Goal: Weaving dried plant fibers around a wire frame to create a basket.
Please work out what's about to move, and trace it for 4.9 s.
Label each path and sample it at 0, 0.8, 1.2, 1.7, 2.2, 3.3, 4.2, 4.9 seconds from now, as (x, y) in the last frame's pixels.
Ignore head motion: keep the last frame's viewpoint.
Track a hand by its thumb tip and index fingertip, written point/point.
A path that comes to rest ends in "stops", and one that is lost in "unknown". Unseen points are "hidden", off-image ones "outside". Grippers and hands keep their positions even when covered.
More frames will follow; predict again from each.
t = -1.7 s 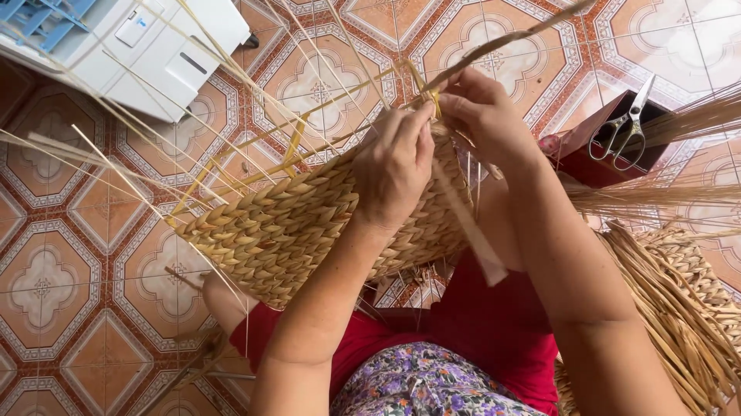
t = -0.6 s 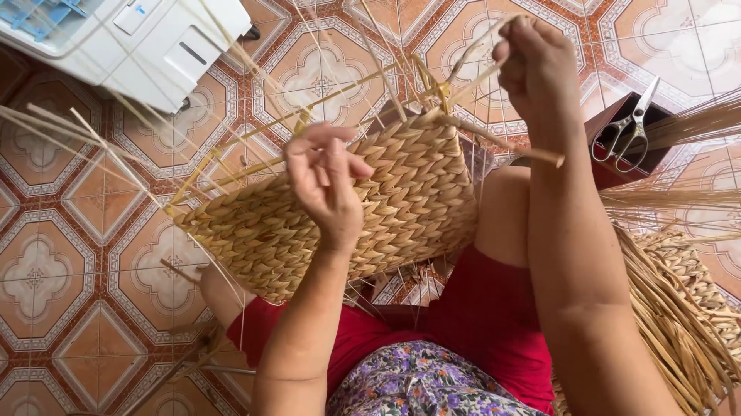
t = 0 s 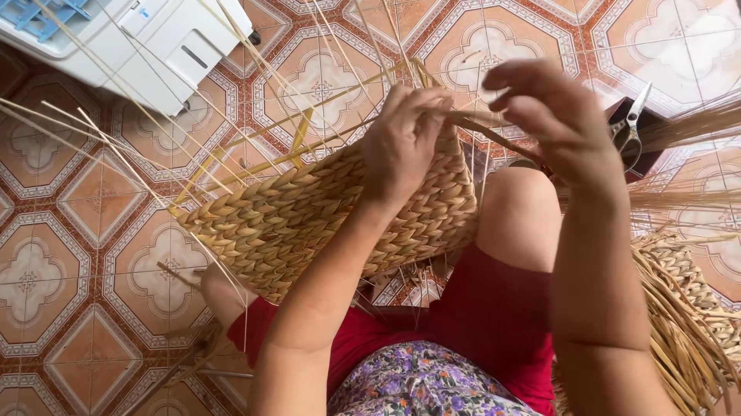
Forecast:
long dried fiber strand: (495, 136) (529, 241) (555, 105) (559, 51) (519, 46) (548, 224) (394, 92) (344, 165)
short dried fiber strand: (496, 135) (458, 131) hidden hidden hidden hidden hidden hidden
left hand: (451, 108)/(447, 95) (429, 122)/(427, 100) (428, 127)/(422, 113) (423, 124)/(418, 115) (439, 131)/(433, 134) (408, 174)/(425, 170) (427, 137)/(420, 120) (391, 158)/(388, 127)
right hand: (506, 109)/(495, 88) (440, 101)/(439, 92) (464, 108)/(445, 107) (454, 123)/(436, 110) (465, 105)/(454, 99) (453, 123)/(445, 110) (425, 111)/(420, 106) (431, 107)/(434, 101)

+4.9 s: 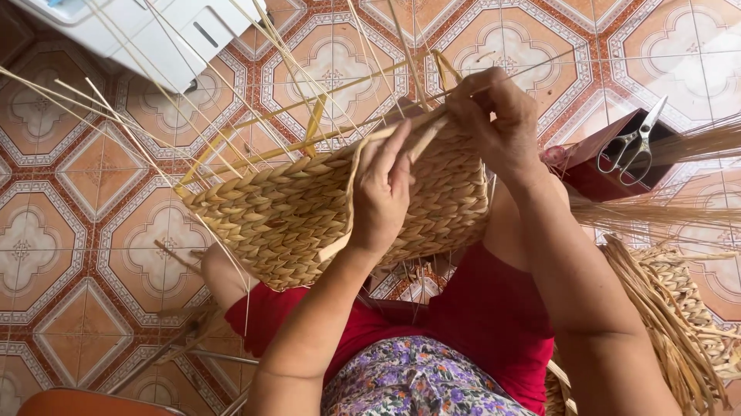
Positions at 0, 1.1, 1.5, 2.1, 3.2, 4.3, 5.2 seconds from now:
woven basket on wire frame: (336, 202) (337, 207) (335, 203) (340, 195) (326, 200) (351, 184) (351, 184)
long dried fiber strand: (361, 156) (454, 146) (413, 141) (369, 188) (406, 142) (422, 168) (422, 168)
left hand: (410, 153)/(411, 120) (447, 128)/(442, 123) (403, 136)/(398, 133) (407, 213)/(397, 185) (430, 173)/(406, 122) (372, 136)/(378, 134) (344, 159)/(342, 158)
right hand: (454, 105)/(458, 99) (444, 102)/(443, 101) (433, 106)/(440, 110) (445, 87)/(451, 100) (426, 90)/(432, 94) (592, 273)/(598, 274) (608, 271)/(614, 267)

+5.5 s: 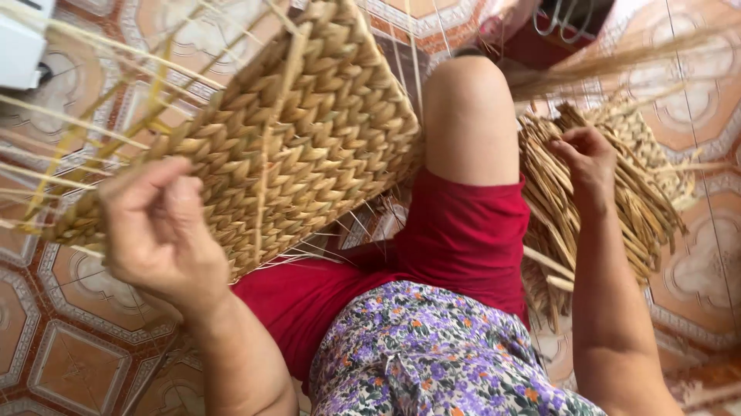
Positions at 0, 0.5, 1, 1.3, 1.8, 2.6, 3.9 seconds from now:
woven basket on wire frame: (255, 150) (255, 150) (258, 176) (256, 184) (264, 185) stops
long dried fiber strand: (270, 127) (270, 127) (270, 127) (277, 153) (286, 184) hidden hidden
thick pale dried fiber strand: hidden (438, 215) outside (50, 297) (168, 277) (157, 277) (148, 344)
left hand: (182, 176)/(179, 169) (238, 203)/(277, 179) outside (260, 133)/(244, 106) (294, 71)/(285, 49) (281, 116)/(275, 86) (282, 121)/(232, 93)
right hand: (557, 141)/(565, 134) (328, 231)/(305, 199) (291, 29)/outside (301, 39)/(304, 32) (342, 76)/(347, 62) (300, 20)/(307, 22) (275, 40)/(276, 39)

